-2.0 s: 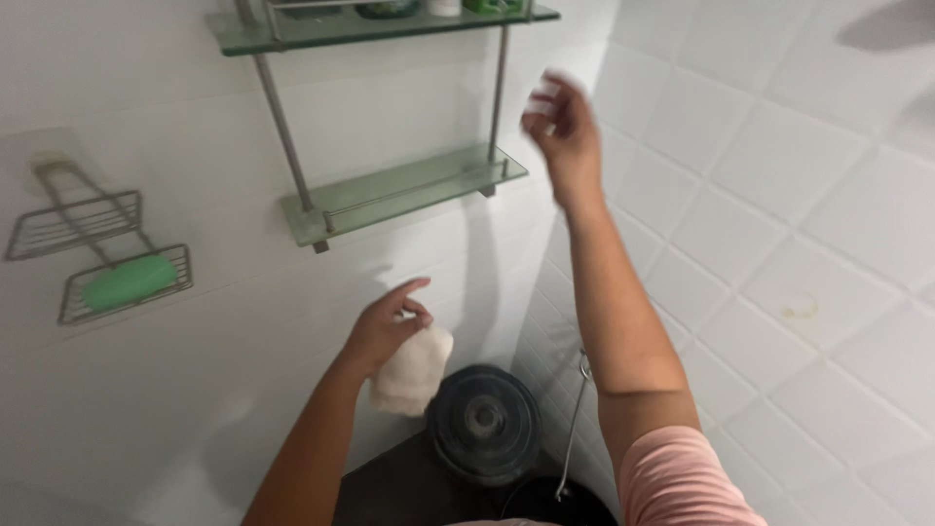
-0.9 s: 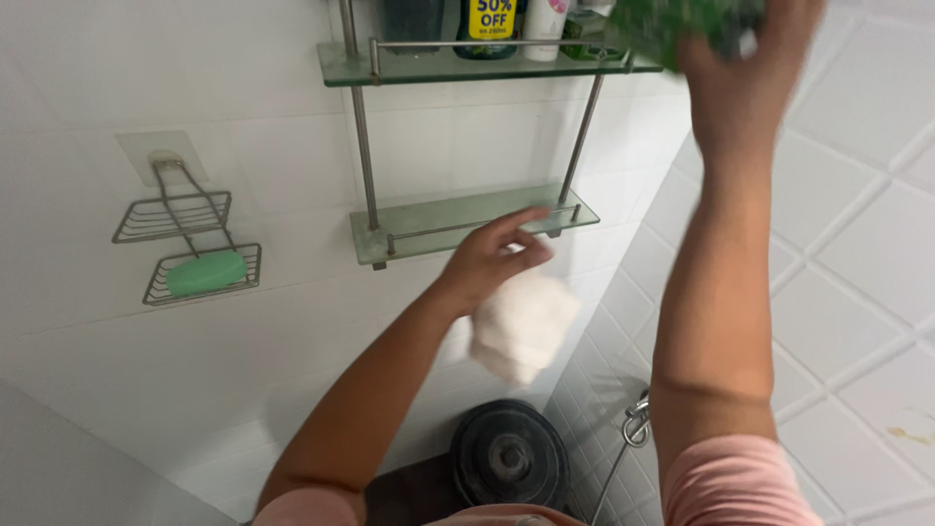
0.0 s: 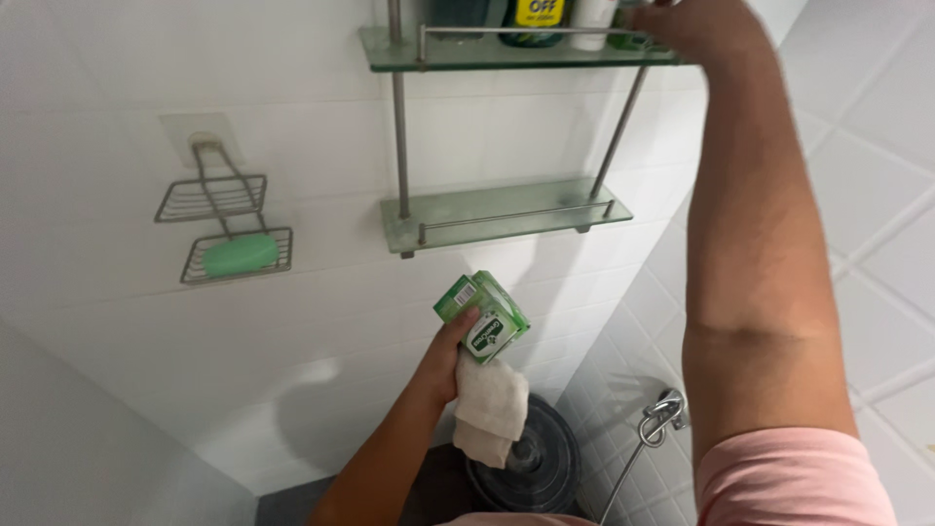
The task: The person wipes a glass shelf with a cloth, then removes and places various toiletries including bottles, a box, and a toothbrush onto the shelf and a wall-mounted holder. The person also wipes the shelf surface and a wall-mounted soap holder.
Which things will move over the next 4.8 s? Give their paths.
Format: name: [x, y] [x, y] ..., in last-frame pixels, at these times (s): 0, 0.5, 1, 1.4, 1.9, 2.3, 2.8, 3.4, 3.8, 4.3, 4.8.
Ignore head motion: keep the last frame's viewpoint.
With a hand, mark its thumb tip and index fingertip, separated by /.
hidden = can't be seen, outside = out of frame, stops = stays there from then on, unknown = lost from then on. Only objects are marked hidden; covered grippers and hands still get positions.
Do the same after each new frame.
white cloth: [489, 411] [469, 421] [523, 425] outside outside outside outside outside outside [502, 426] [483, 164]
stack of green soap boxes: [484, 314] [464, 326] [530, 330] [666, 451] outside outside hidden hidden hidden hidden hidden
single green soap box: [634, 29] [700, 70] [772, 115] [744, 481] outside outside hidden hidden hidden hidden hidden
left hand: [473, 309]/[489, 313] [459, 323]/[469, 319] [516, 329]/[535, 333] [640, 424]/[665, 446] outside outside outside outside outside [514, 353]/[505, 276] [521, 1]/outside

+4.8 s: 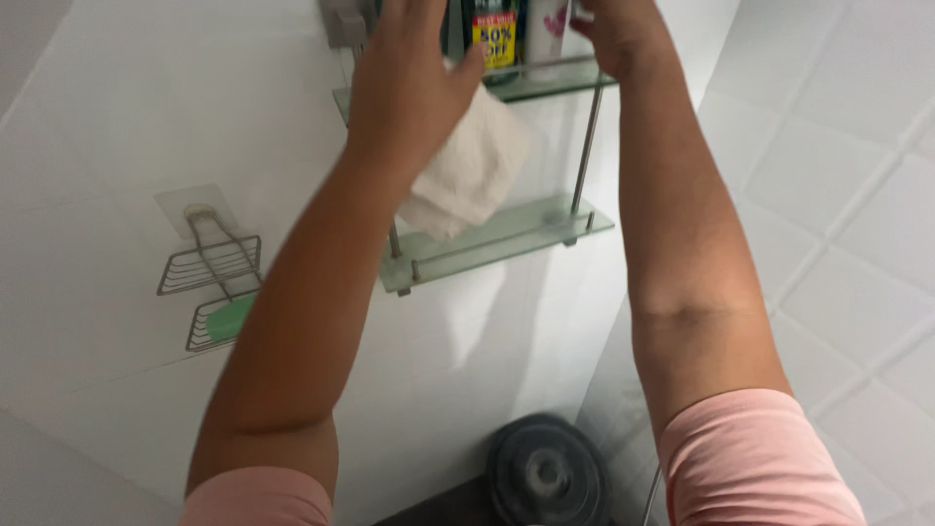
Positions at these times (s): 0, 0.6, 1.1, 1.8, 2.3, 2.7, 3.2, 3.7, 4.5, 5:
white cloth: [467, 168] [516, 117] [545, 113] [783, 352] outside outside outside hidden outside outside
green mouthwash bottle: [494, 38] outside outside [838, 238] outside outside hidden hidden hidden hidden
white Dove deodorant can: [546, 32] [551, 6] [689, 157] outside hidden hidden hidden hidden hidden hidden
left hand: [478, 58]/outside [519, 3]/outside [550, 5]/outside [833, 288]/[821, 237] outside outside unknown

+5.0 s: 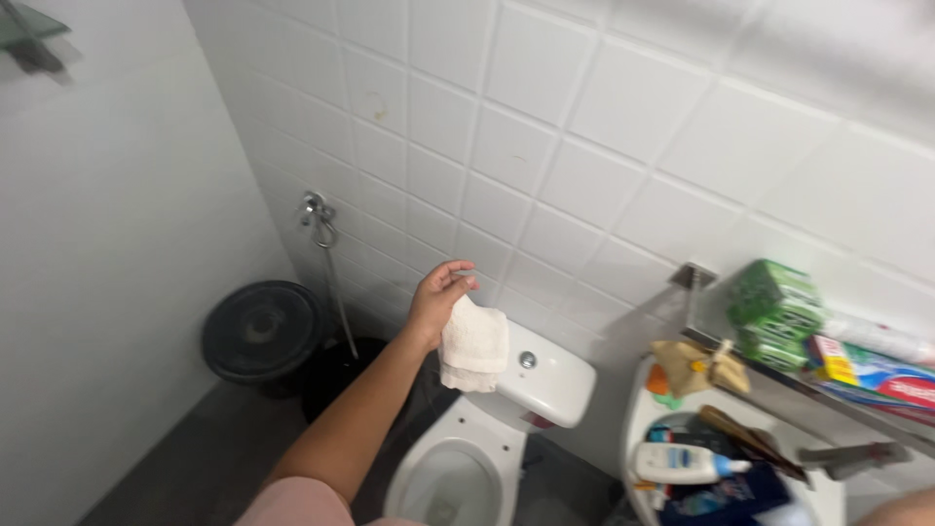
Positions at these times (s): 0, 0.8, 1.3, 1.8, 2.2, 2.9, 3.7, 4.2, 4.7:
white cloth: [473, 346] [295, 363] [40, 363] outside outside outside outside outside outside
left hand: [470, 281]/[473, 268] [296, 296]/[303, 278] outside outside outside outside outside outside unknown

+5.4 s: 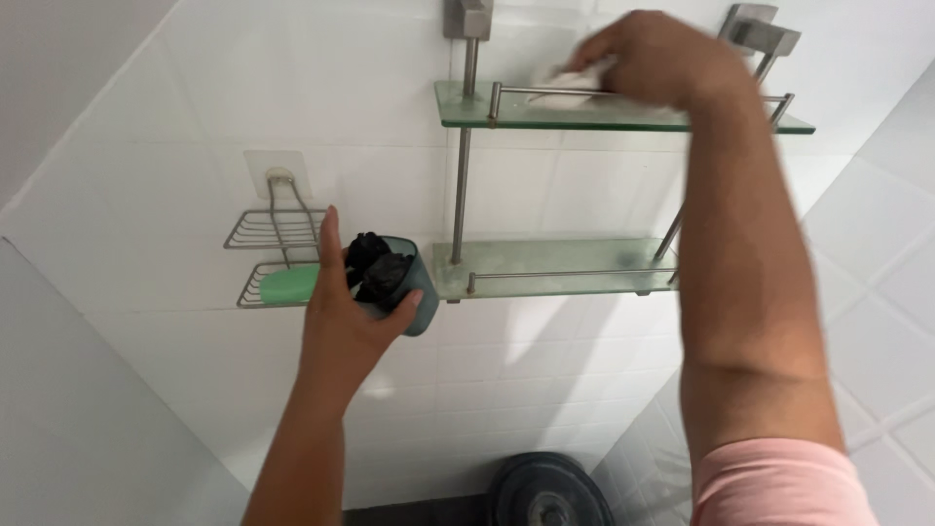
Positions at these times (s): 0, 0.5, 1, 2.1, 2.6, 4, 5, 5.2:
white cloth: [567, 85] [645, 152] [584, 148] [591, 181] [513, 204] outside hidden hidden
teal cup with black contents: [390, 282] [395, 286] [385, 296] [416, 310] [433, 312] outside outside outside
left hand: [420, 299]/[325, 207] [421, 304]/[326, 224] [409, 312]/[318, 236] [438, 327]/[363, 251] [459, 339]/[385, 252] outside outside outside
right hand: [623, 82]/[609, 52] [665, 143]/[677, 120] [590, 143]/[592, 131] [611, 199]/[613, 175] [549, 209]/[539, 185] outside outside outside

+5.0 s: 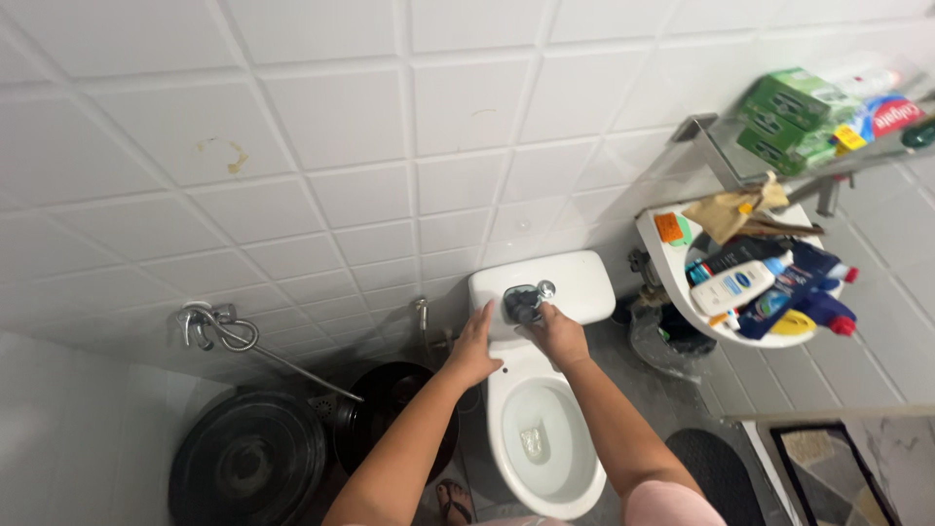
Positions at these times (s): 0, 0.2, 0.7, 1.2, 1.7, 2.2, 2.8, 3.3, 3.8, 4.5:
white cloth: hidden hidden [538, 302] [405, 449] [306, 448] [297, 445] [285, 445] [274, 383] [261, 360] [213, 404]
teal cup with black contents: [523, 304] [538, 282] stops
black water dipper: hidden hidden hidden hidden [391, 396] [389, 414] [380, 434] [306, 373] [348, 385] hidden
left hand: [501, 366]/[488, 301] [487, 373]/[470, 313] [448, 387]/[423, 338] [396, 437]/[388, 420] [297, 447]/[293, 446] [282, 447]/[286, 442] [268, 447]/[271, 440] [269, 378]/[271, 377] [236, 361]/[231, 356] [190, 390]/[199, 387]
right hand: [525, 329]/[539, 315] [539, 302]/[551, 288] [530, 313]/[559, 288] [398, 416]/[395, 420] [411, 448]/[408, 431] [392, 431]/[406, 416] [390, 449]/[392, 453] [334, 411]/[333, 386] [356, 415]/[356, 414] [297, 427]/[302, 417]

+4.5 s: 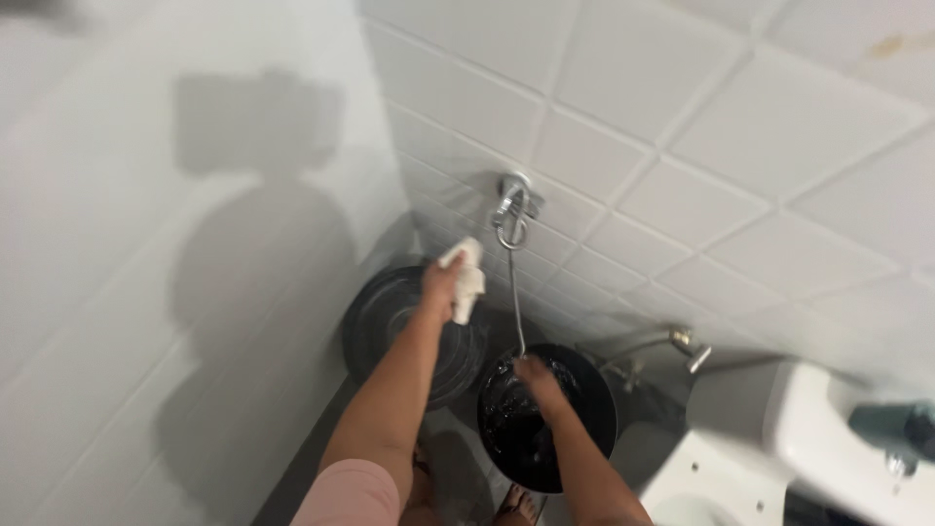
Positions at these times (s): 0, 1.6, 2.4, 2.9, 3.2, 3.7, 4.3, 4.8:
white cloth: [465, 278] [67, 96] outside outside outside outside [164, 23] outside
left hand: [462, 254]/[463, 256] outside outside outside outside outside outside outside
right hand: [512, 356]/[513, 348] [103, 149]/[39, 83] outside outside outside outside outside/[125, 4] outside

